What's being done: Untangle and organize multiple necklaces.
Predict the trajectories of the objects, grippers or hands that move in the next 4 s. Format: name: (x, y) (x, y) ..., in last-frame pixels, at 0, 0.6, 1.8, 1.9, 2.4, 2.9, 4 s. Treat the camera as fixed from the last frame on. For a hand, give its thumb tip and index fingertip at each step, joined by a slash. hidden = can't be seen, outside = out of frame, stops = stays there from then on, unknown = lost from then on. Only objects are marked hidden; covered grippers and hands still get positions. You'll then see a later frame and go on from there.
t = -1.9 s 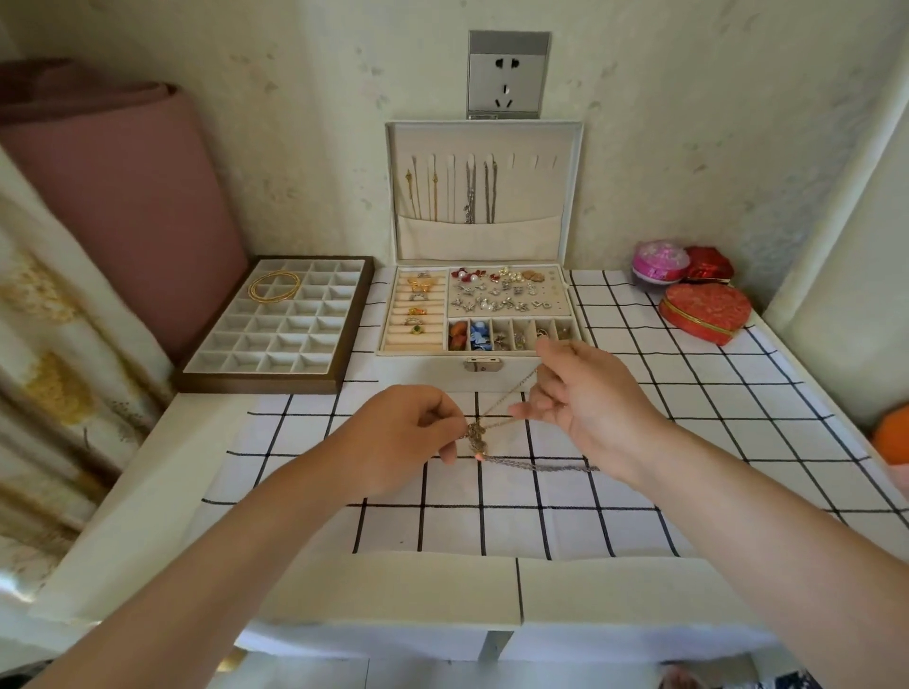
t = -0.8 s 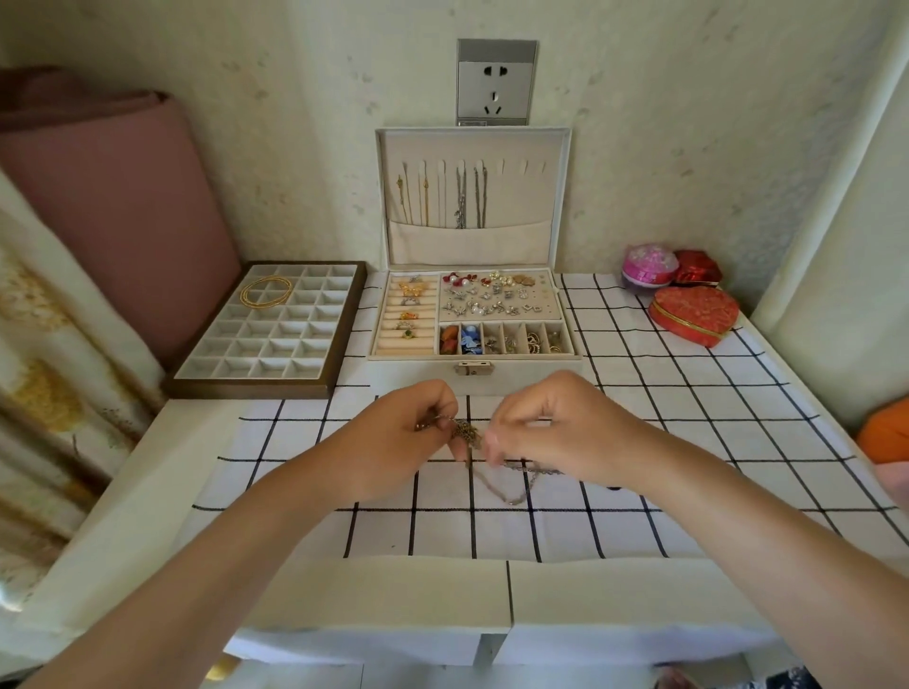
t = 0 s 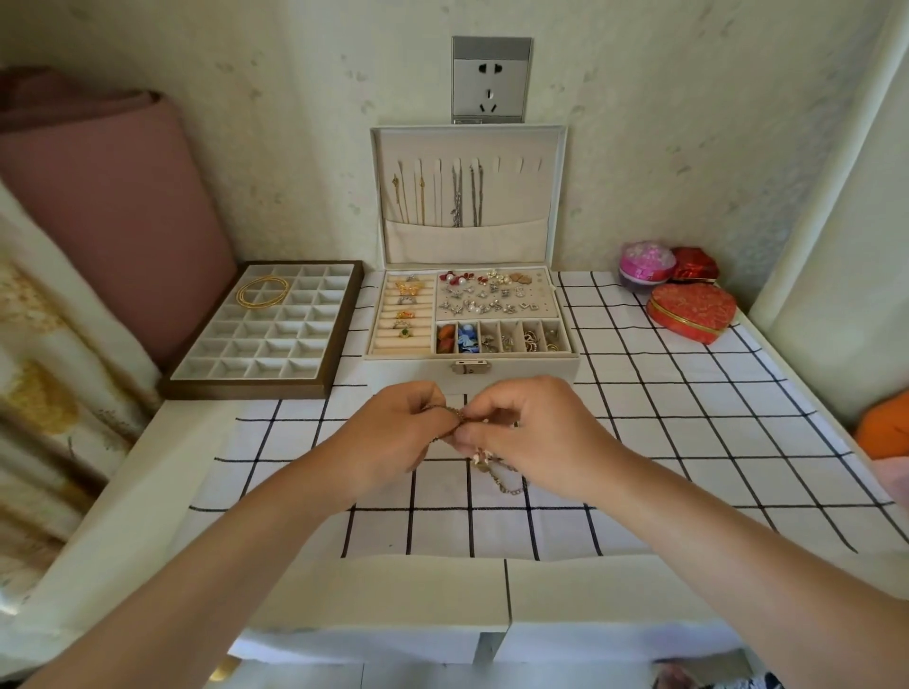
bronze chain necklace with colorful charm: (481, 457) (460, 439) (483, 425) (483, 427) (463, 421) (473, 417) (474, 422)
silver chain necklace with dark round pendant: (511, 470) (501, 455) (534, 471) (533, 473) (537, 470) (566, 469) (552, 471)
left hand: (450, 417)/(435, 424) (449, 401)/(437, 416) (459, 420)/(441, 397) (455, 423)/(453, 404) (440, 414)/(462, 421) (439, 381)/(454, 396) (445, 382)/(449, 380)
right hand: (456, 433)/(451, 428) (467, 412)/(437, 403) (475, 384)/(479, 421) (470, 382)/(471, 432) (474, 403)/(456, 410) (502, 394)/(467, 395) (477, 396)/(468, 409)

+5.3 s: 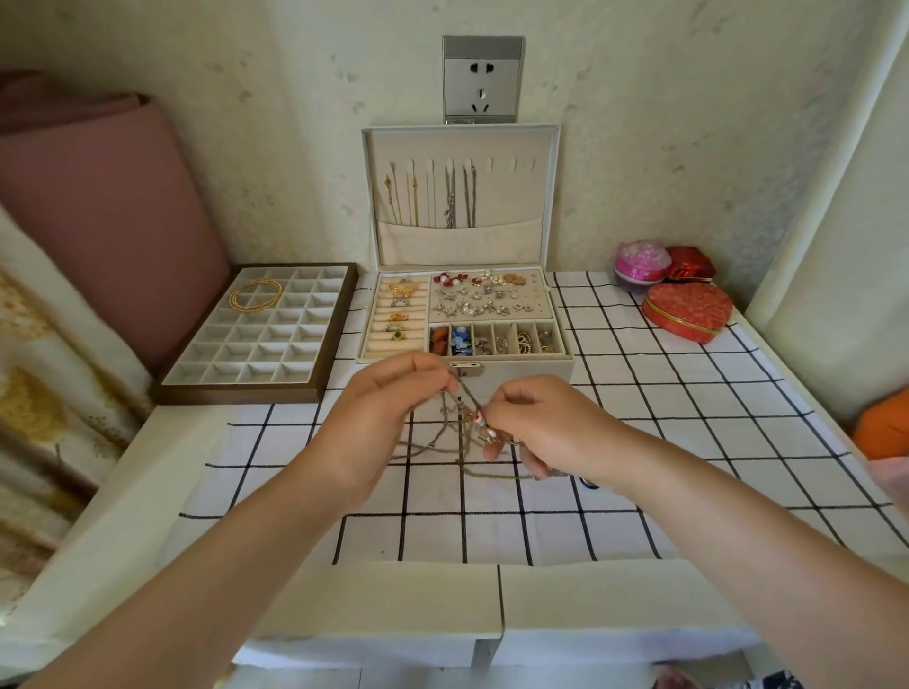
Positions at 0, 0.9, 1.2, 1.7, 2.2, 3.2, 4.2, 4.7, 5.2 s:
bronze chain necklace with colorful charm: (466, 426) (464, 436) (469, 433) (454, 440) (430, 436) (405, 459) (358, 469) (356, 476) (367, 481)
silver chain necklace with dark round pendant: (568, 476) (563, 472) (563, 472) (563, 472) (563, 472) (544, 521) (517, 508) (537, 512) (565, 471)
left hand: (442, 380)/(459, 391) (417, 353)/(443, 373) (432, 378)/(414, 413) (383, 362)/(359, 390) (332, 344)/(349, 368) (324, 438)/(333, 407) (496, 513)/(506, 483) (519, 491)/(537, 479) (515, 440)/(530, 448)
right hand: (487, 413)/(485, 434) (490, 408)/(484, 428) (483, 398)/(480, 414) (479, 409)/(482, 425) (486, 407)/(488, 429) (491, 516)/(458, 514) (547, 512)/(543, 499) (577, 520)/(571, 514) (570, 446)/(568, 462)

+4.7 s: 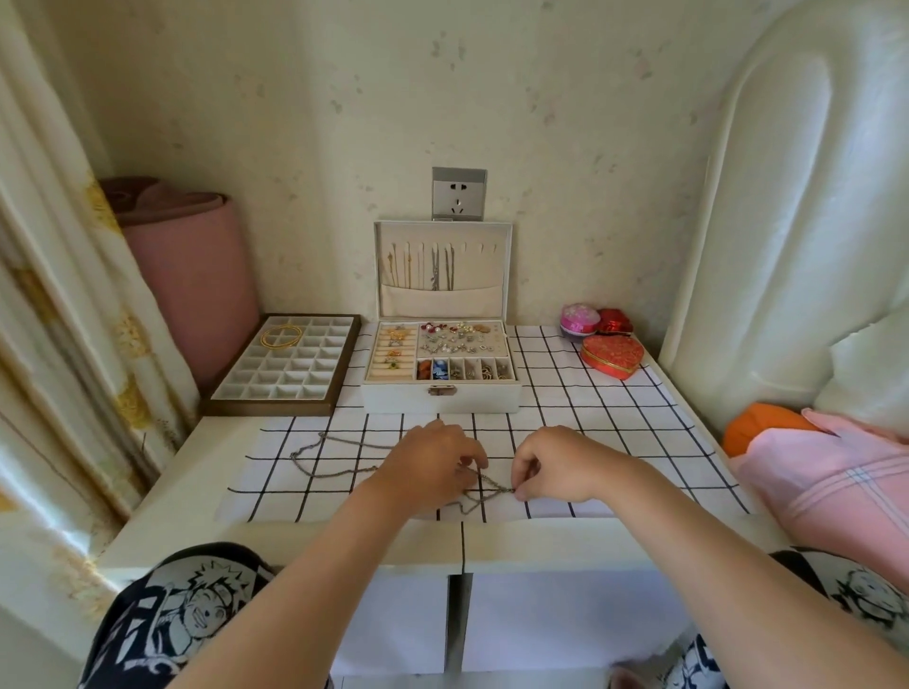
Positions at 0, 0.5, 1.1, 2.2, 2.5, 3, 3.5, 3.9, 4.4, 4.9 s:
bronze chain necklace with colorful charm: (362, 459) (370, 461) (377, 458) (370, 452) (356, 451) (426, 453) (426, 453) (426, 453) (426, 453) (446, 456)
silver chain necklace with dark round pendant: (491, 489) (510, 456) (498, 427) (489, 420) (483, 432) (446, 402) (509, 411) (510, 419) (517, 422) (522, 441)
left hand: (478, 471)/(491, 464) (476, 435)/(485, 439) (471, 415)/(482, 420) (482, 414)/(491, 414) (462, 426)/(468, 434) (426, 383)/(436, 394) (483, 408)/(481, 406) (463, 410)/(448, 426) (517, 418)/(503, 445) (461, 432)/(493, 447)
right hand: (519, 493)/(515, 489) (513, 439)/(512, 449) (514, 417)/(514, 423) (488, 404)/(482, 418) (489, 401)/(479, 417) (491, 434)/(487, 421) (510, 390)/(491, 400) (557, 429)/(559, 445) (520, 425)/(498, 430) (549, 428)/(543, 428)

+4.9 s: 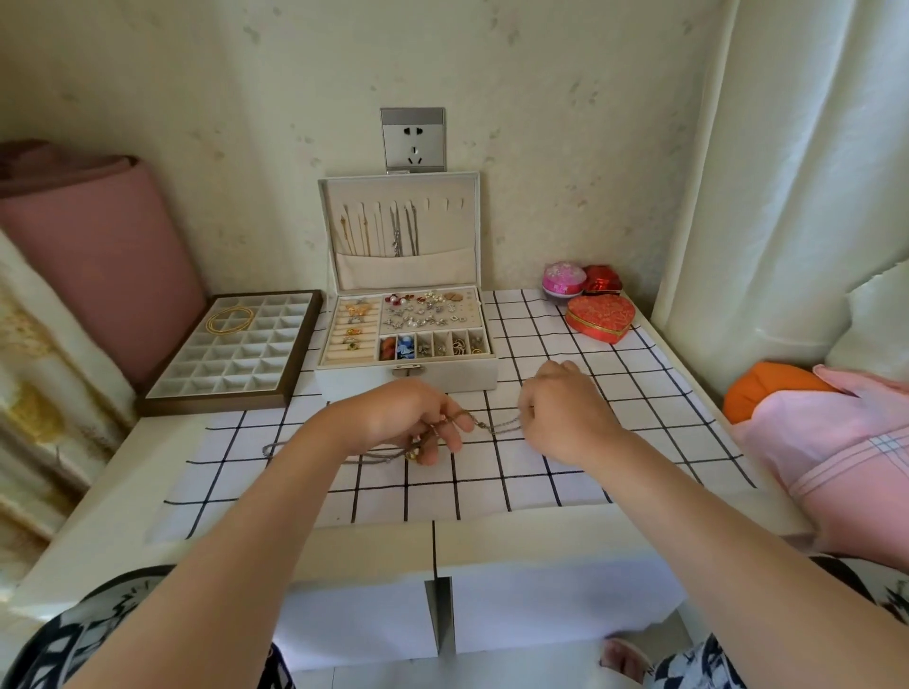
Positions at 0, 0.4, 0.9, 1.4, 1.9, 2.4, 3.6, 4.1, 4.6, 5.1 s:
bronze chain necklace with colorful charm: (409, 449) (395, 450) (370, 448) (382, 451) (390, 451) (397, 451) (317, 449) (400, 455) (408, 458) (324, 449)
silver chain necklace with dark round pendant: (500, 422) (478, 411) (457, 414) (457, 405) (461, 401) (469, 415) stops
left hand: (428, 418)/(466, 433) (451, 406)/(449, 427) (427, 410)/(436, 419) (438, 405)/(445, 419) (444, 400)/(452, 413) (446, 398)/(457, 413) (455, 387)/(454, 396) (449, 387)/(457, 400) stops
right hand: (530, 406)/(525, 406) (491, 419)/(452, 413) (463, 414)/(456, 419) (464, 393)/(455, 406) (466, 388)/(462, 407) (461, 392)/(455, 397) (464, 386)/(458, 397) (467, 384)/(463, 382) (460, 394)/(455, 396) (467, 402)/(461, 405)

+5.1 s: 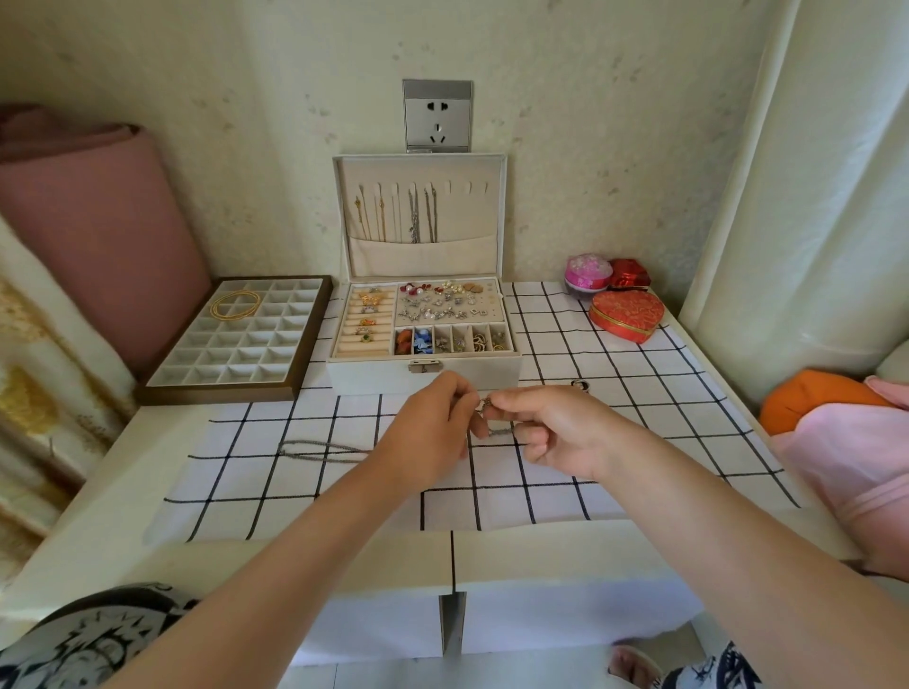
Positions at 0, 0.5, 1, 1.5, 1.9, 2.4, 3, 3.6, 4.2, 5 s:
bronze chain necklace with colorful charm: (338, 452) (335, 451) (445, 463) (337, 452) (428, 472) (324, 451) (332, 451) (433, 469) stops
left hand: (472, 392)/(477, 406) (473, 404)/(478, 419) (478, 406)/(487, 407) (488, 399)/(494, 402) (478, 400)/(489, 420) (480, 392)/(488, 402) (484, 397)/(490, 405) (480, 396)/(484, 399) (473, 395)/(483, 393) (482, 403)/(487, 399)
right hand: (489, 403)/(483, 406) (488, 401)/(481, 403) (491, 396)/(483, 411) (492, 395)/(488, 406) (494, 394)/(489, 412) (497, 382)/(483, 397) (499, 388)/(504, 395) (484, 395)/(485, 414) (481, 399)/(479, 410) (490, 389)/(487, 404)

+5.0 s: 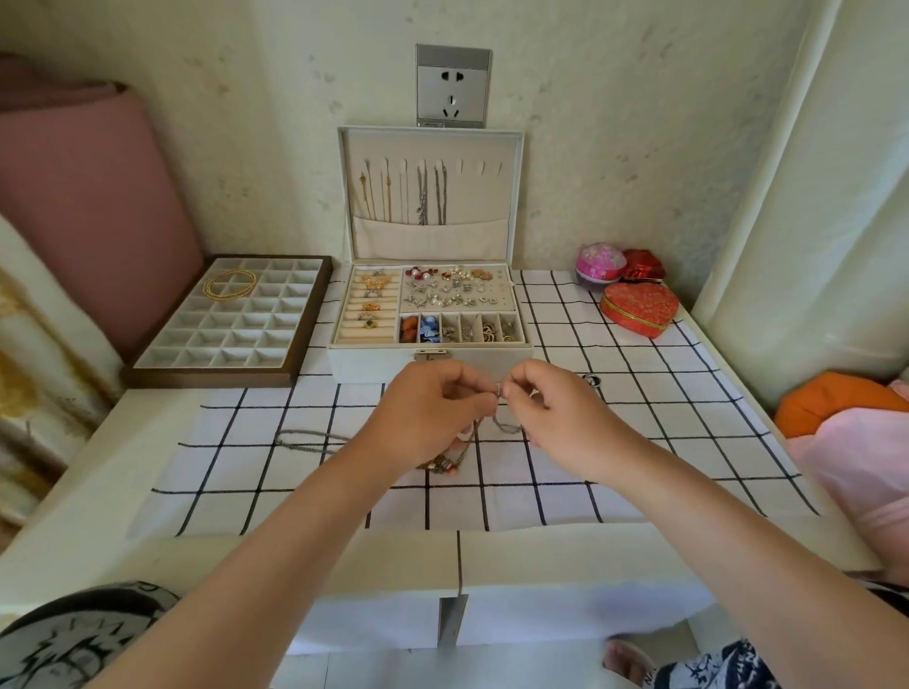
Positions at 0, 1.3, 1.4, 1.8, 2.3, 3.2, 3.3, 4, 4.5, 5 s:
bronze chain necklace with colorful charm: (443, 462) (321, 442) (321, 442) (443, 463) (444, 456) (392, 449) (392, 449) (392, 449) (392, 449) hidden
silver chain necklace with dark round pendant: (506, 418) (504, 419) (504, 417) (499, 425) (490, 414) (531, 393) (540, 393) (510, 397) (479, 403) (465, 424)
left hand: (494, 397)/(499, 393) (492, 420)/(486, 412) (492, 417)/(483, 415) (482, 396)/(493, 411) (470, 360)/(478, 379) (503, 410)/(507, 425) (495, 398)/(513, 417) (442, 372)/(453, 381) (363, 394)/(411, 399) (405, 432)/(402, 417)
right hand: (502, 383)/(499, 398) (492, 419)/(490, 424) (494, 414)/(490, 427) (499, 441)/(498, 439) (493, 413)/(477, 381) (567, 325)/(566, 333) (580, 317)/(581, 326) (573, 370)/(561, 363) (532, 453)/(558, 339) (539, 459)/(535, 411)

